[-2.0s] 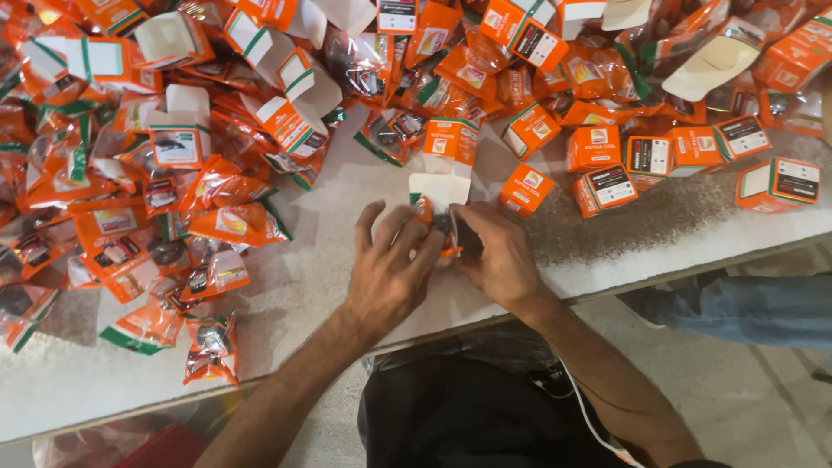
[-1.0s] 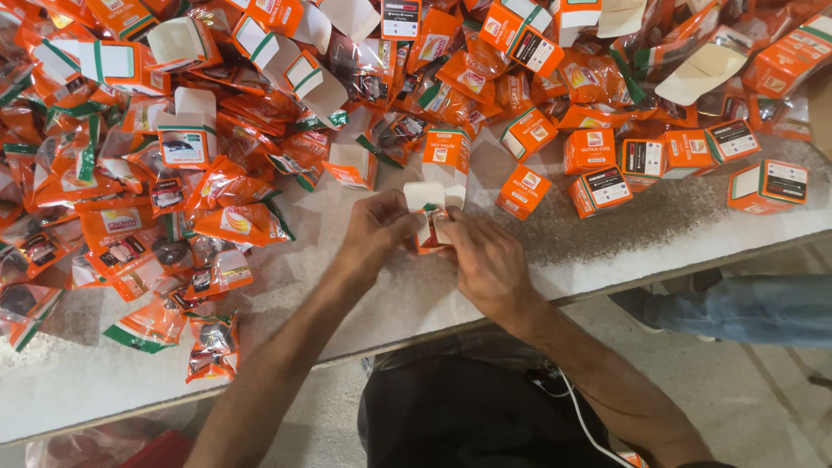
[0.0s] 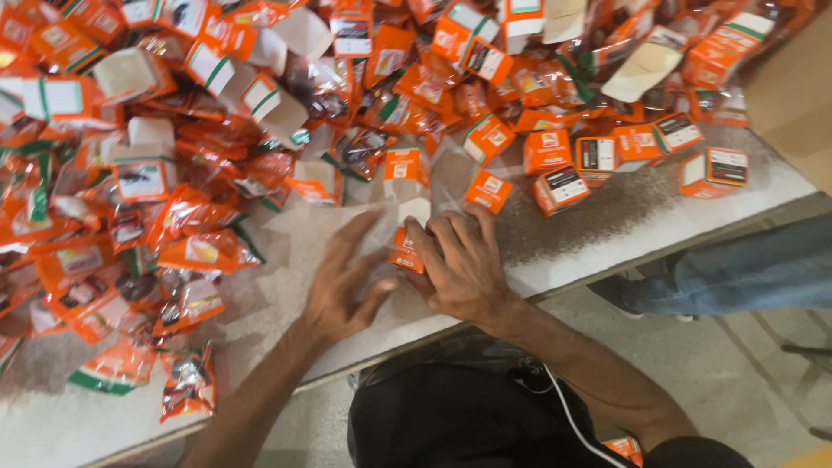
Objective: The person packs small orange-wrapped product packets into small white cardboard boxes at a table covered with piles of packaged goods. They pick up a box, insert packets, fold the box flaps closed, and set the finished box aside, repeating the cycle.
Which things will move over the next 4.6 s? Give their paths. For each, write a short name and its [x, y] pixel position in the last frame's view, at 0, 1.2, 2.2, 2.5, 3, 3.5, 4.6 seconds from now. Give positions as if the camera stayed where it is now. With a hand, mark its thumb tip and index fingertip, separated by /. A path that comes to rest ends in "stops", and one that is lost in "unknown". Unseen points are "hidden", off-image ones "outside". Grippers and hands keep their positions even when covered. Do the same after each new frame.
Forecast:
small orange cardboard box: [410, 250] [500, 152] stops
small orange cardboard box: [407, 173] [405, 224] [406, 234] [402, 231] [405, 231] [412, 235] [531, 106]
orange plastic packet: [358, 151] [359, 135] [411, 234] [408, 235] [410, 235] hidden hidden
small orange cardboard box: [316, 179] [316, 179] [316, 179] [316, 179] [316, 179] [316, 179] [448, 213]
left hand: [396, 284]/[389, 251] [373, 151]/[366, 129] [407, 240]/[400, 226] [406, 229]/[403, 219] [405, 224]/[402, 223] [412, 257]/[411, 235] [413, 151]/[440, 116]
right hand: [407, 270]/[409, 218] [419, 254]/[419, 204] [417, 268]/[415, 230] [410, 262]/[426, 212] [421, 256]/[416, 228] [418, 257]/[434, 207] [443, 242]/[453, 195]

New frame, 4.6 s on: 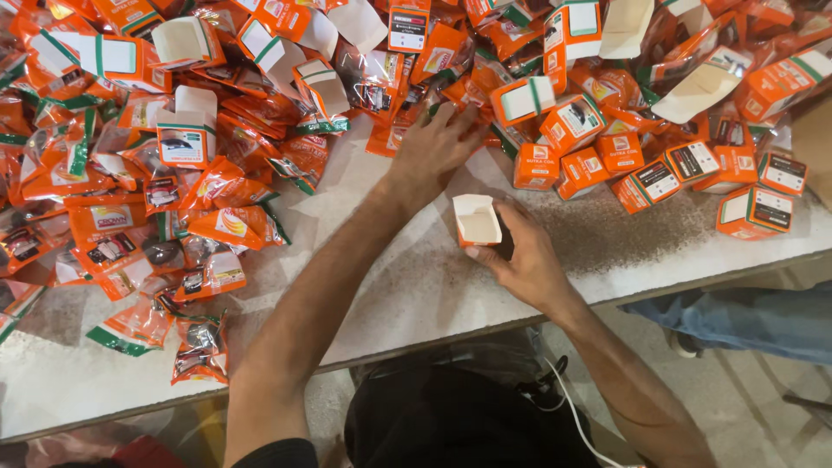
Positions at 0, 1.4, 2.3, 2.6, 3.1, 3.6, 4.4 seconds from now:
small orange cardboard box: [477, 222] [445, 234] [445, 240] [449, 246] [456, 244] [662, 90] [662, 90]
orange plastic packet: [464, 99] [439, 234] [443, 243] hidden hidden hidden hidden
small orange cardboard box: [524, 100] [524, 100] [524, 100] [524, 100] [524, 100] [502, 167] [469, 222]
orange plastic packet: hidden [454, 112] [454, 112] [454, 112] [454, 112] [454, 112] [421, 142]
left hand: [447, 155]/[479, 124] [446, 241]/[423, 202] [442, 232]/[440, 220] [442, 272]/[447, 238] [432, 279]/[446, 248] [485, 186]/[490, 172] [418, 169]/[420, 121]
right hand: [466, 251]/[483, 205] [445, 269]/[451, 218] [469, 263]/[456, 243] [456, 262]/[468, 230] [454, 270]/[450, 242] [500, 208]/[555, 140] [456, 259]/[469, 212]

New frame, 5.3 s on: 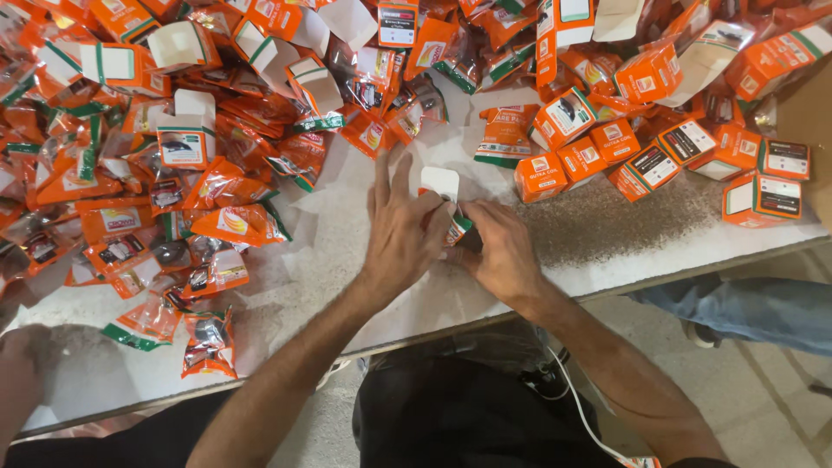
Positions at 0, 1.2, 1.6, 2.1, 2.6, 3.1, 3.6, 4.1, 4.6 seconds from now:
small orange cardboard box: [443, 212] [433, 221] [441, 226] [437, 226] [585, 43] stops
orange plastic packet: [450, 224] [433, 224] hidden hidden hidden hidden hidden hidden hidden
small orange cardboard box: [313, 86] [313, 86] [313, 86] [313, 86] [392, 111] [462, 216] [438, 220] [430, 221] [430, 222]
orange plastic packet: [419, 107] [419, 107] [419, 107] [419, 107] [432, 100] [445, 93] [436, 223] stops
left hand: [447, 215]/[446, 208] [436, 210]/[437, 212] [433, 247]/[438, 221] [438, 267]/[437, 239] [352, 132]/[359, 104] [445, 112]/[459, 77] [431, 253]/[441, 221] [430, 225]/[411, 193] [418, 219]/[426, 211]
right hand: [443, 255]/[455, 206] [469, 253]/[446, 207] [463, 246]/[462, 212] [449, 259]/[441, 210] [435, 208]/[481, 126] [461, 243]/[465, 192] [455, 246]/[446, 206] [433, 257]/[453, 202] [456, 243]/[439, 221]

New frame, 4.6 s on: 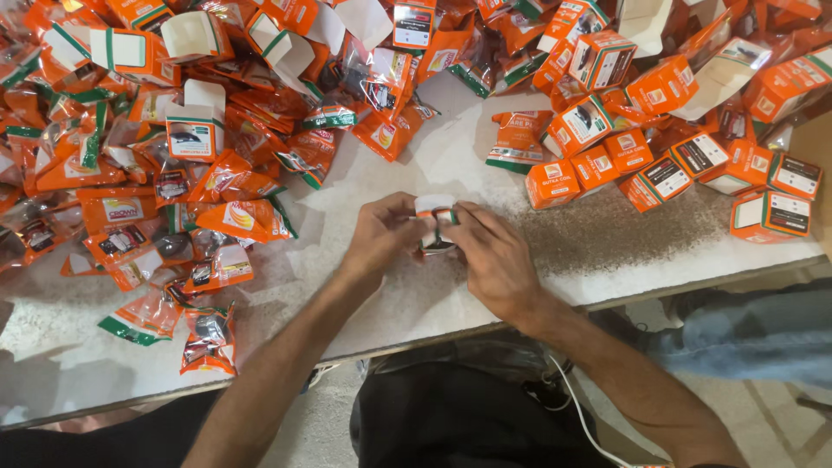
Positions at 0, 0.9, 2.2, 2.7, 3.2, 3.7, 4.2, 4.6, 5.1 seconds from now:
small orange cardboard box: [437, 225] [441, 234] [519, 93] stops
small orange cardboard box: [278, 45] [278, 45] [449, 225] [446, 234] [436, 233] [429, 228] [436, 232] [440, 236] [441, 226]
orange plastic packet: [387, 131] [387, 131] [389, 122] [424, 244] [435, 229] [429, 233] hidden hidden hidden
left hand: [426, 222]/[433, 214] [436, 268]/[437, 246] [412, 154]/[415, 111] [418, 277]/[414, 276] [433, 237]/[428, 224] [428, 218]/[425, 219] [432, 235]/[422, 219] [435, 256]/[435, 238] [419, 269]/[431, 238]
right hand: [464, 248]/[448, 226] [466, 265]/[433, 209] [441, 252]/[454, 200] [455, 260]/[453, 216] [451, 262]/[449, 213] [450, 258]/[440, 220] [463, 263]/[443, 237] [460, 266]/[456, 220] [465, 249]/[450, 231]

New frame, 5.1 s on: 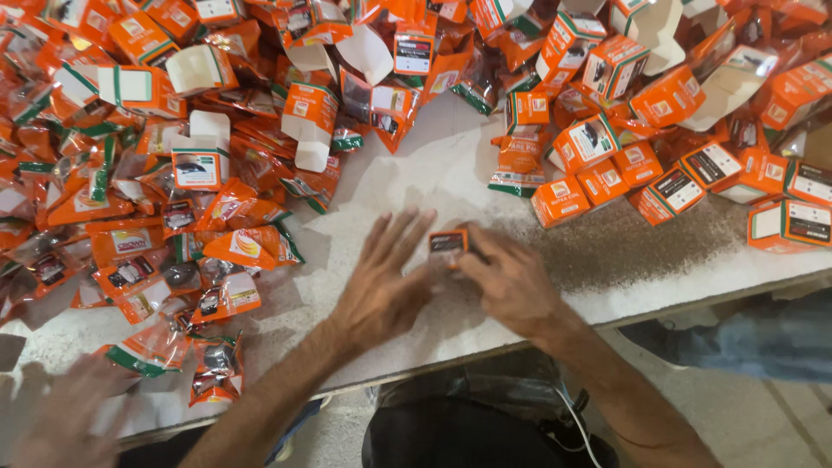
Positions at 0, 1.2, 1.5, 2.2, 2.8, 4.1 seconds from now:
small orange cardboard box: [449, 246] [564, 96] stops
small orange cardboard box: [308, 116] [453, 245] [447, 244] [441, 246] [450, 252] [480, 234]
orange plastic packet: hidden [375, 207] [446, 266] [442, 255] hidden hidden
left hand: [428, 291]/[439, 260] [369, 221]/[363, 206] [430, 279]/[442, 259] [437, 237]/[436, 238] [436, 251]/[446, 227] [480, 259]/[484, 221]
right hand: [474, 268]/[458, 251] [454, 274]/[471, 227] [465, 284]/[459, 238] [454, 277]/[452, 234] [458, 276]/[457, 242] [506, 256]/[524, 220]

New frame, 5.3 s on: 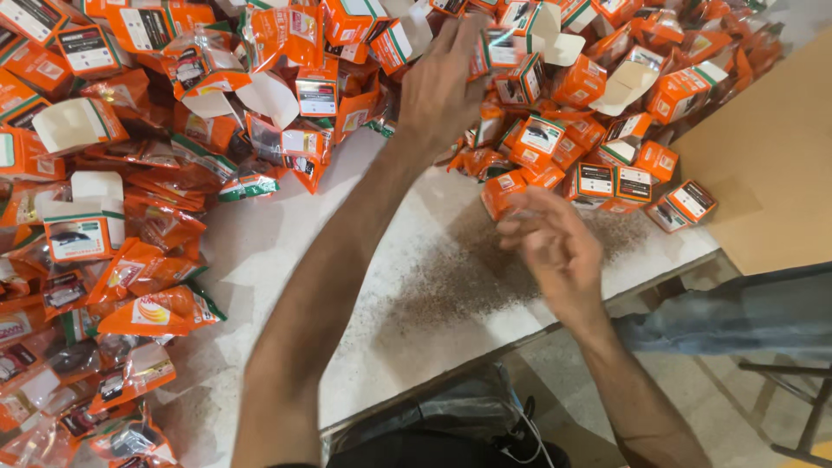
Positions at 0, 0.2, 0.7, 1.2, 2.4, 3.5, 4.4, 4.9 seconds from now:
small orange cardboard box: [489, 52] [548, 192] [441, 270] [390, 272] [378, 278] [465, 174] [483, 168] [483, 168]
orange plastic packet: [476, 161] [476, 161] [423, 209] [378, 284] [377, 285] hidden hidden hidden
small orange cardboard box: [268, 100] [268, 100] [268, 100] [268, 100] [268, 100] [268, 100] [414, 258] [404, 261]
orange plastic packet: [306, 153] [306, 153] [306, 153] [306, 153] [306, 153] [306, 153] [319, 150] [319, 246]
left hand: [483, 78]/[494, 18] [509, 223]/[543, 186] [410, 229]/[414, 201] [377, 310]/[378, 284] [378, 274]/[378, 268] [327, 197]/[318, 162] [311, 164]/[308, 126] [309, 237]/[290, 215]
right hand: [535, 235]/[531, 187] [601, 208]/[544, 189] [444, 299]/[451, 253] [409, 309]/[393, 270] [409, 301]/[384, 270] [429, 239]/[454, 193] [409, 285]/[414, 241] [400, 286]/[404, 244]

